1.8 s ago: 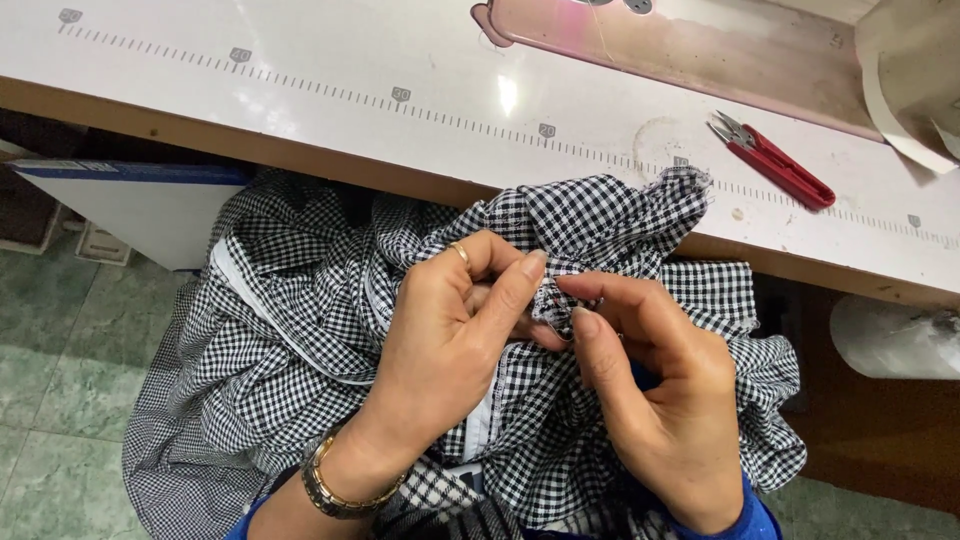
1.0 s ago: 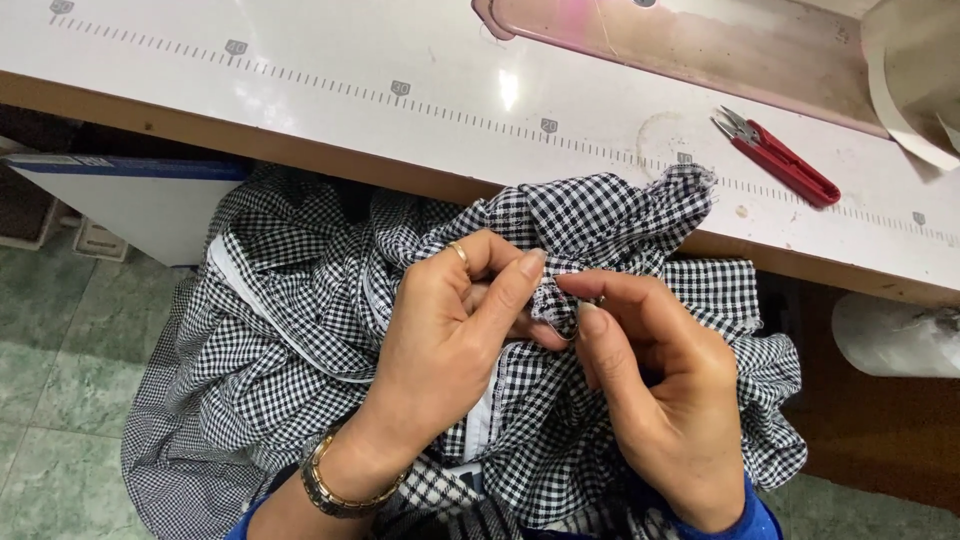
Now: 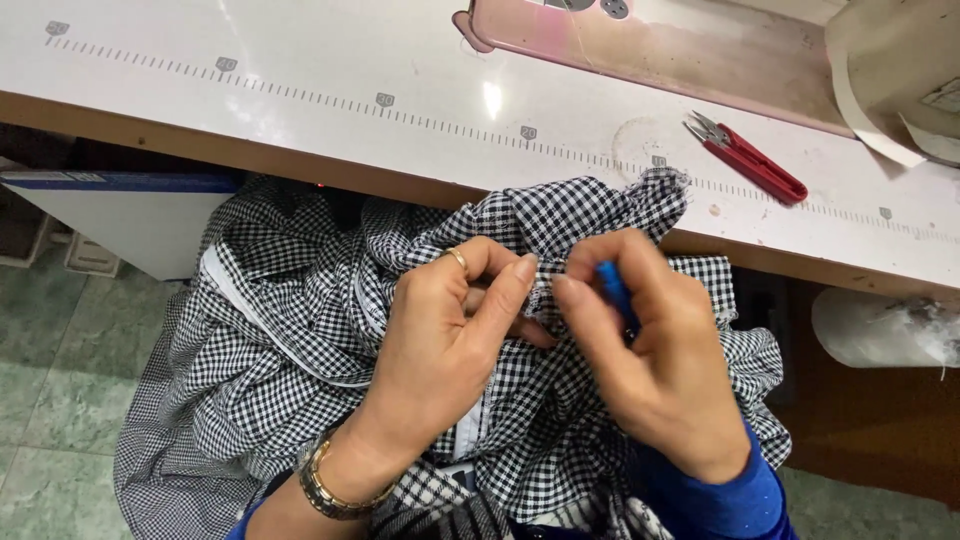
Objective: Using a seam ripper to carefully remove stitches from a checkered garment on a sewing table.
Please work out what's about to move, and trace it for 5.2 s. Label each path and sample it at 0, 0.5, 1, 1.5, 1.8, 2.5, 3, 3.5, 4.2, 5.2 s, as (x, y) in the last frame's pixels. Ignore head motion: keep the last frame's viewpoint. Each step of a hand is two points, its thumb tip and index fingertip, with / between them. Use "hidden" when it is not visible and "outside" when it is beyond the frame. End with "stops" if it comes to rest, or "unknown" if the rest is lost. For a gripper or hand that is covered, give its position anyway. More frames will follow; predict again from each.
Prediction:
blue-handled seam ripper: (614, 291) (613, 313) (613, 336) (642, 316) (637, 293) (644, 326) (641, 330) (638, 329) hidden (648, 347)
left hand: (532, 266)/(528, 307) (525, 257)/(510, 307) (530, 282)/(526, 290) (539, 273)/(540, 290) (554, 291)/(555, 295) (554, 291)/(559, 292) (546, 292)/(562, 282) (550, 301)/(561, 290) (556, 298)/(562, 303) (554, 299)/(559, 287)
right hand: (570, 284)/(578, 289) (598, 311)/(571, 295) (569, 316)/(556, 291) (587, 296)/(579, 267) (584, 281)/(592, 290) (606, 309)/(578, 288) (590, 309)/(569, 284) (587, 307)/(571, 288) (580, 301)/(557, 277) (599, 312)/(571, 279)

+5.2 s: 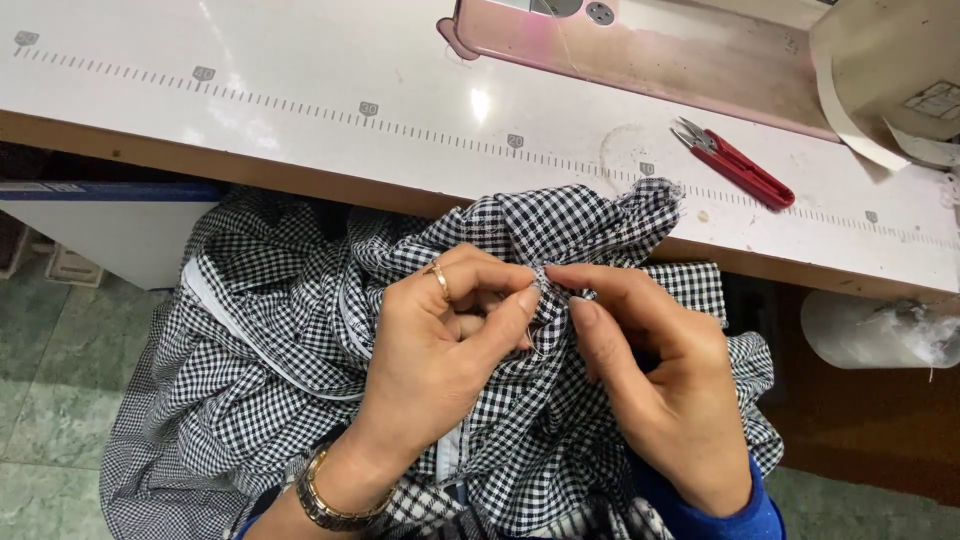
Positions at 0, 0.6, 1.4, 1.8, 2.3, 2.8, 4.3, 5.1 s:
blue-handled seam ripper: (629, 342) (629, 343) (628, 347) (627, 349) (639, 315) (636, 306) (652, 305) (607, 295)
left hand: (535, 297)/(541, 285) (536, 301)/(543, 290) (536, 302)/(545, 295) (534, 297)/(541, 294) (531, 299)/(537, 290) (533, 298)/(541, 290) (529, 303)/(518, 310) (525, 290)/(519, 304)
right hand: (580, 309)/(552, 277) (575, 307)/(553, 285) (664, 241)/(636, 251) (574, 314)/(556, 293) (594, 286)/(595, 283) (596, 286)/(600, 301) (596, 285)/(584, 272) (551, 280)/(563, 301)

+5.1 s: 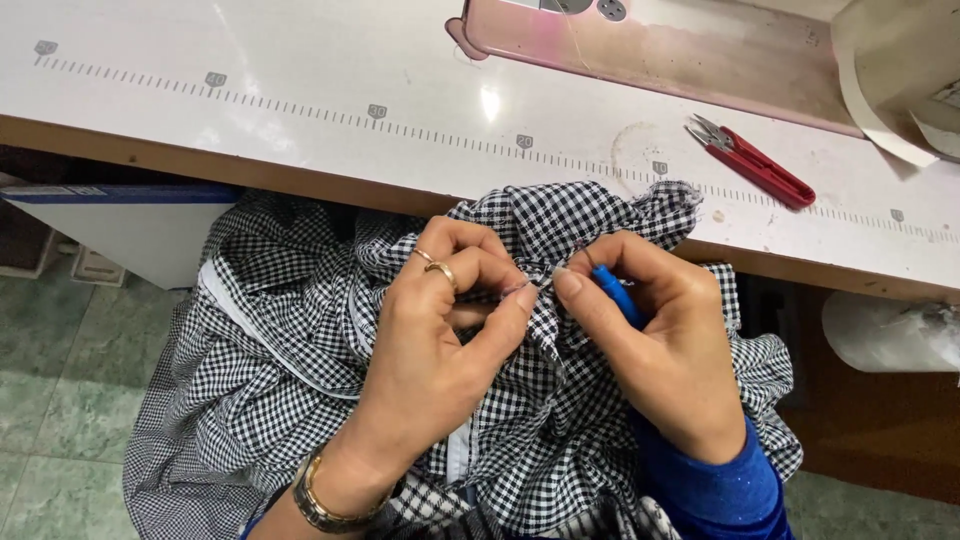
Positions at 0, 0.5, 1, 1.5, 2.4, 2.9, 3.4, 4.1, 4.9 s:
blue-handled seam ripper: (615, 294) (625, 338) (624, 341) (622, 341) hidden hidden hidden hidden hidden
right hand: (557, 279)/(570, 301) (584, 321)/(547, 287) (571, 313)/(541, 279) (569, 311)/(542, 281) (570, 307)/(540, 277) (570, 311)/(539, 279) (569, 310)/(538, 277) (565, 301)/(541, 275) (563, 303)/(542, 278)

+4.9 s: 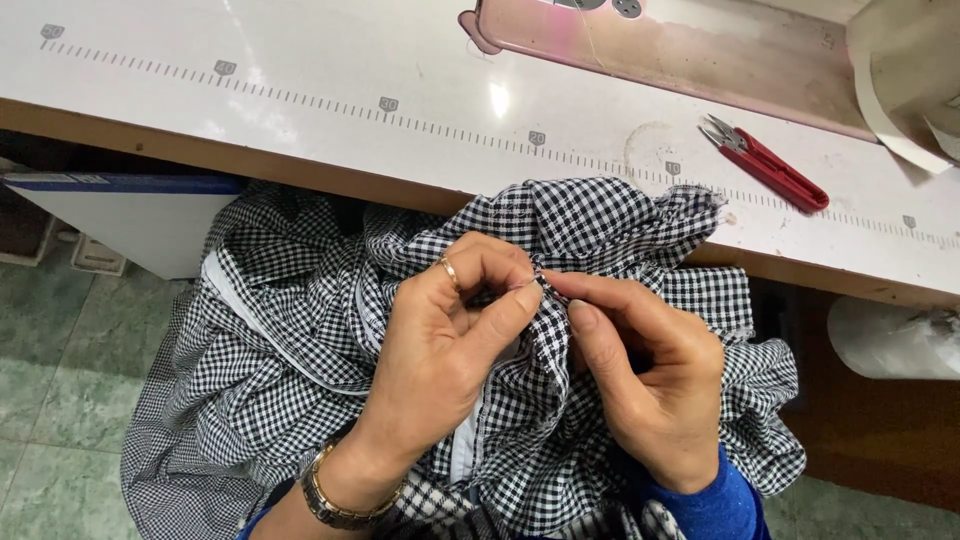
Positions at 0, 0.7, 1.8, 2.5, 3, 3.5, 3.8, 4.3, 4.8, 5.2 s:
blue-handled seam ripper: hidden (604, 338) hidden (632, 351) (627, 349) hidden hidden hidden hidden hidden
right hand: (575, 307)/(553, 281) (553, 299)/(555, 306) (638, 269)/(619, 232) (572, 315)/(549, 272) (571, 317)/(548, 281) stops

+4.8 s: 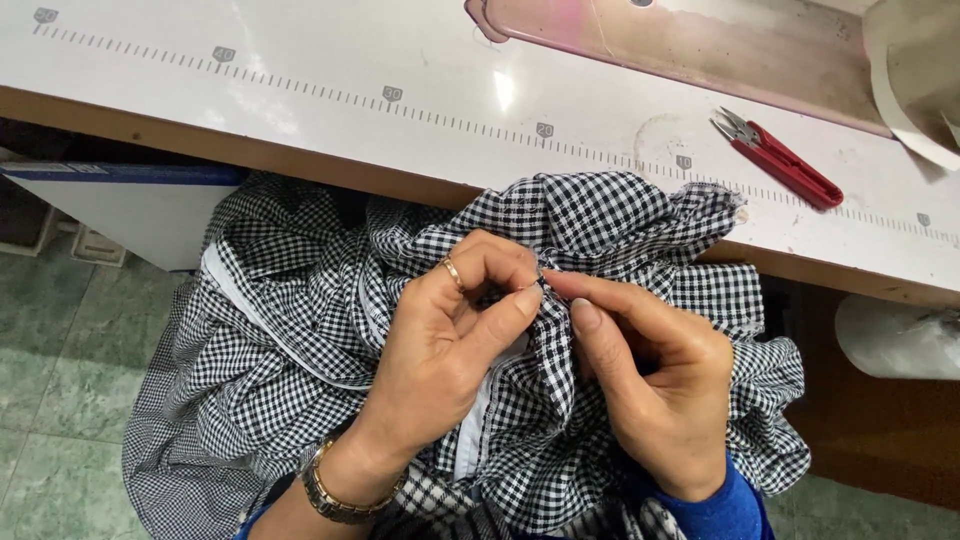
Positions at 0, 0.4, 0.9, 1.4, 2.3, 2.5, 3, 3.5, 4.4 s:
blue-handled seam ripper: hidden hidden hidden hidden (628, 320) (622, 315) (640, 353) (640, 351) hidden
right hand: (578, 306)/(553, 277) (575, 307)/(555, 279) (580, 312)/(559, 284) (582, 309)/(562, 293) (572, 307)/(571, 299) (572, 303)/(570, 296) (582, 319)/(557, 281) stops

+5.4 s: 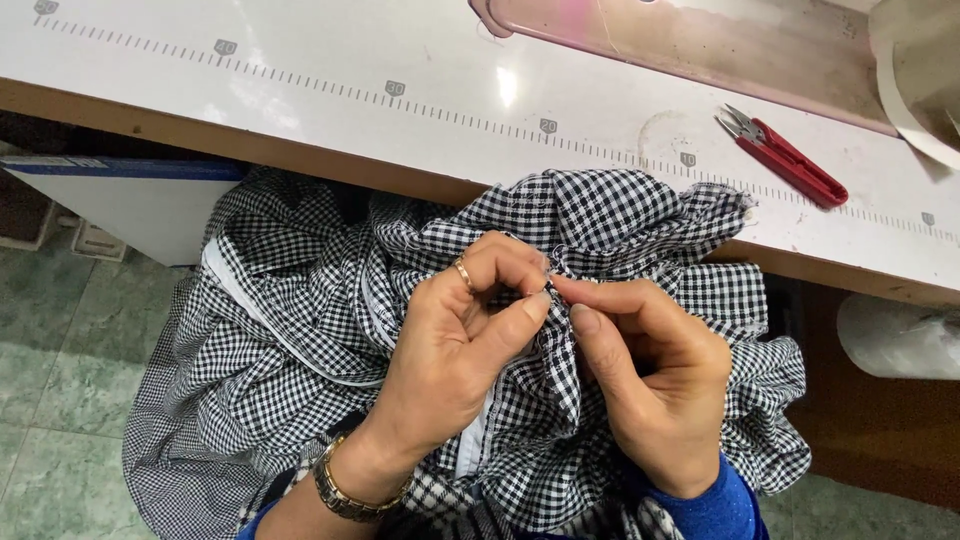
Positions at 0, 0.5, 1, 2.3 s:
left hand: (541, 297)/(541, 307) (546, 300)/(542, 311) (541, 293)/(538, 318) (560, 301)/(554, 321)

